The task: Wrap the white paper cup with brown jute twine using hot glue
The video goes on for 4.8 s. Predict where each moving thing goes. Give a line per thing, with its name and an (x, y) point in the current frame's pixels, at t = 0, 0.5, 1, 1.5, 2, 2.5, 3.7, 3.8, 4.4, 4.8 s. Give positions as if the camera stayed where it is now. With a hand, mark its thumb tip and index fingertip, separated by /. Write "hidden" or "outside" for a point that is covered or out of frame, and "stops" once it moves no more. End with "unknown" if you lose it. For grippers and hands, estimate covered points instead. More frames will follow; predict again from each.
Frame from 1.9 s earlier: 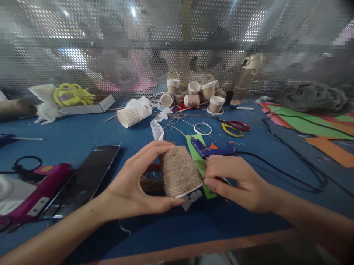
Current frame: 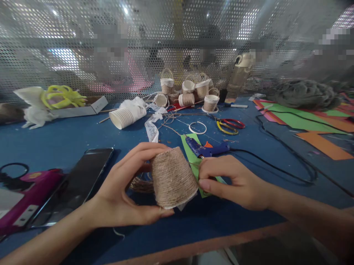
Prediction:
twine-wrapped paper cup: (174, 178) (173, 179) (175, 180) (181, 186) (180, 192) (180, 193) (181, 195) (181, 195) (176, 189) (176, 194)
brown jute twine strand: (199, 181) (200, 183) (204, 180) (206, 189) hidden hidden hidden hidden (218, 208) (217, 209)
left hand: (172, 214)/(173, 156) (173, 213)/(172, 156) (174, 215)/(177, 157) (178, 227)/(181, 155) (177, 237)/(188, 159) (176, 229)/(184, 168) (174, 237)/(183, 171) (174, 237)/(182, 172) (174, 231)/(182, 163) (171, 241)/(182, 166)
right hand: (198, 185)/(211, 198) (198, 192)/(213, 194) (194, 194)/(192, 174) (196, 203)/(179, 160) (194, 209)/(178, 166) (195, 208)/(175, 162) (197, 209)/(177, 162) (197, 209)/(176, 163) (203, 194)/(185, 159) (201, 199)/(183, 156)

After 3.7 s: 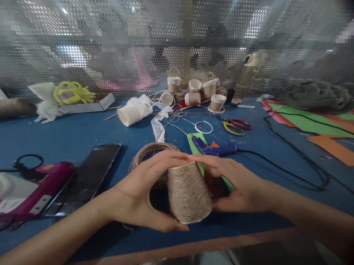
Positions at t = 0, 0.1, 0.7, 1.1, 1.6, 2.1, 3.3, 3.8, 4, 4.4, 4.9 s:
twine-wrapped paper cup: (189, 193) (189, 193) (186, 186) (186, 191) (186, 194) (188, 178) (183, 170) (181, 169) (182, 171) (181, 168) (180, 163)
blue hot glue gun: (207, 149) (207, 149) (207, 149) (207, 149) (207, 149) (207, 149) (209, 152) (210, 151) (211, 148) (219, 134) (232, 125)
brown jute twine strand: hidden hidden (227, 208) (226, 209) (225, 207) (223, 205) (204, 195) (204, 195) (204, 195) (207, 195) (209, 190)
left hand: (182, 233)/(193, 169) (182, 233)/(192, 169) (183, 227)/(192, 161) (180, 237)/(193, 164) (181, 237)/(192, 163) (179, 211)/(184, 146) (181, 194)/(180, 148) (177, 186)/(184, 149) (180, 190)/(184, 149) (179, 187)/(181, 145) (176, 181)/(176, 142)
right hand: (204, 208)/(185, 160) (204, 208)/(185, 161) (212, 192)/(196, 157) (210, 198)/(193, 154) (213, 212)/(190, 154) (206, 203)/(193, 151) (220, 157)/(209, 147) (221, 158)/(216, 151) (216, 154)/(217, 148) (215, 141)/(218, 143) (220, 132)/(222, 143)

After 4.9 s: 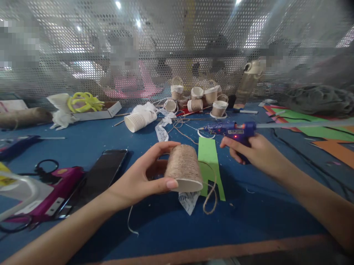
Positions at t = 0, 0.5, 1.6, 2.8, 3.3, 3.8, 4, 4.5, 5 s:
twine-wrapped paper cup: (184, 169) (178, 158) (169, 148) (175, 152) (175, 152) (174, 150) stops
blue hot glue gun: (233, 132) (258, 154) (254, 163) (252, 167) (253, 167) (253, 165) (252, 164) stops
brown jute twine strand: (211, 194) (205, 174) (200, 165) (203, 162) (203, 162) (202, 162) stops
left hand: (180, 185)/(180, 149) (179, 177)/(171, 141) (168, 168)/(159, 129) (171, 168)/(167, 133) (171, 164)/(169, 133) (167, 161)/(165, 131) (166, 159)/(165, 132) stops
right hand: (221, 139)/(224, 148) (229, 162)/(234, 160) (229, 166)/(243, 172) (230, 170)/(245, 175) (231, 168)/(246, 175) (231, 168)/(247, 173) (231, 168)/(246, 174) (230, 166)/(247, 173) (229, 165)/(245, 172)

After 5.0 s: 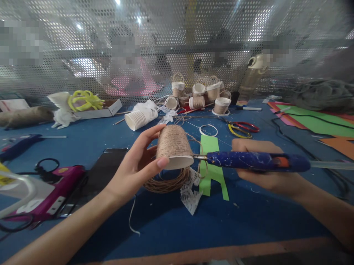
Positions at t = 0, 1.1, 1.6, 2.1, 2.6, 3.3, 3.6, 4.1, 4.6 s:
twine-wrapped paper cup: (174, 146) (174, 150) (174, 153) (173, 153) (174, 152) (175, 155) (180, 162) (177, 157) (177, 158)
brown jute twine strand: (202, 160) (198, 150) (198, 148) stops
left hand: (167, 156)/(165, 127) (170, 156)/(166, 131) (170, 154)/(168, 134) (171, 152)/(167, 133) (172, 152)/(168, 133) (175, 158)/(171, 135) (181, 171)/(177, 142) (177, 161)/(172, 138) (177, 161)/(173, 138)

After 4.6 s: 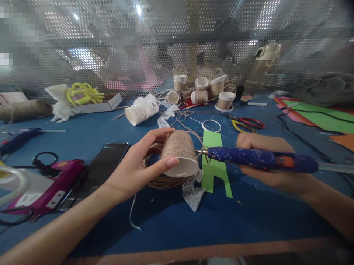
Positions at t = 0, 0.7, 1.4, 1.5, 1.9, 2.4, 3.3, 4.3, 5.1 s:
blue hot glue gun: (259, 159) (260, 162) (261, 163) (261, 163) (260, 163) (260, 163) (258, 163) (271, 157) (272, 166)
brown jute twine strand: (201, 142) (201, 142) (200, 142) (200, 142) (200, 142) (200, 141) (200, 140) (206, 139) (207, 146)
left hand: (179, 157)/(175, 133) (185, 161)/(178, 136) (185, 163)/(179, 138) (185, 162)/(179, 138) (186, 164)/(180, 137) (186, 164)/(180, 138) (185, 161)/(179, 138) (179, 154)/(172, 128) (184, 164)/(175, 134)
right hand: (236, 161)/(251, 167) (236, 162)/(251, 167) (237, 163)/(252, 167) (237, 163)/(251, 168) (235, 164)/(250, 168) (235, 163)/(251, 167) (234, 162)/(249, 168) (239, 159)/(256, 167) (240, 169)/(262, 172)

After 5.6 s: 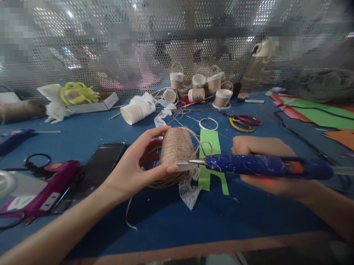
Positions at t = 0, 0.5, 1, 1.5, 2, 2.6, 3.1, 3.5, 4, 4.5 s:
twine-wrapped paper cup: (178, 149) (175, 148) (173, 146) (172, 145) (171, 144) (171, 145) (172, 144) (172, 144) (173, 146) (169, 143)
blue hot glue gun: (265, 166) (268, 165) (270, 165) (271, 165) (267, 164) (267, 164) (266, 164) (267, 164) (270, 163) (218, 152)
brown jute twine strand: (203, 144) (203, 140) (204, 136) (203, 134) (200, 131) (200, 131) (200, 131) (200, 132) (200, 134) (193, 132)
left hand: (180, 165)/(170, 132) (176, 163)/(169, 129) (171, 161)/(169, 126) (165, 157)/(166, 125) (160, 152)/(163, 125) (162, 151)/(164, 126) (159, 152)/(163, 126) (162, 151)/(165, 127) (168, 154)/(168, 129) (162, 152)/(159, 123)
right hand: (233, 169)/(258, 170) (235, 165)/(261, 169) (237, 164)/(263, 170) (235, 165)/(260, 170) (236, 166)/(260, 170) (233, 164)/(255, 169) (232, 166)/(255, 169) (232, 165)/(256, 169) (234, 165)/(258, 168) (223, 155)/(215, 140)

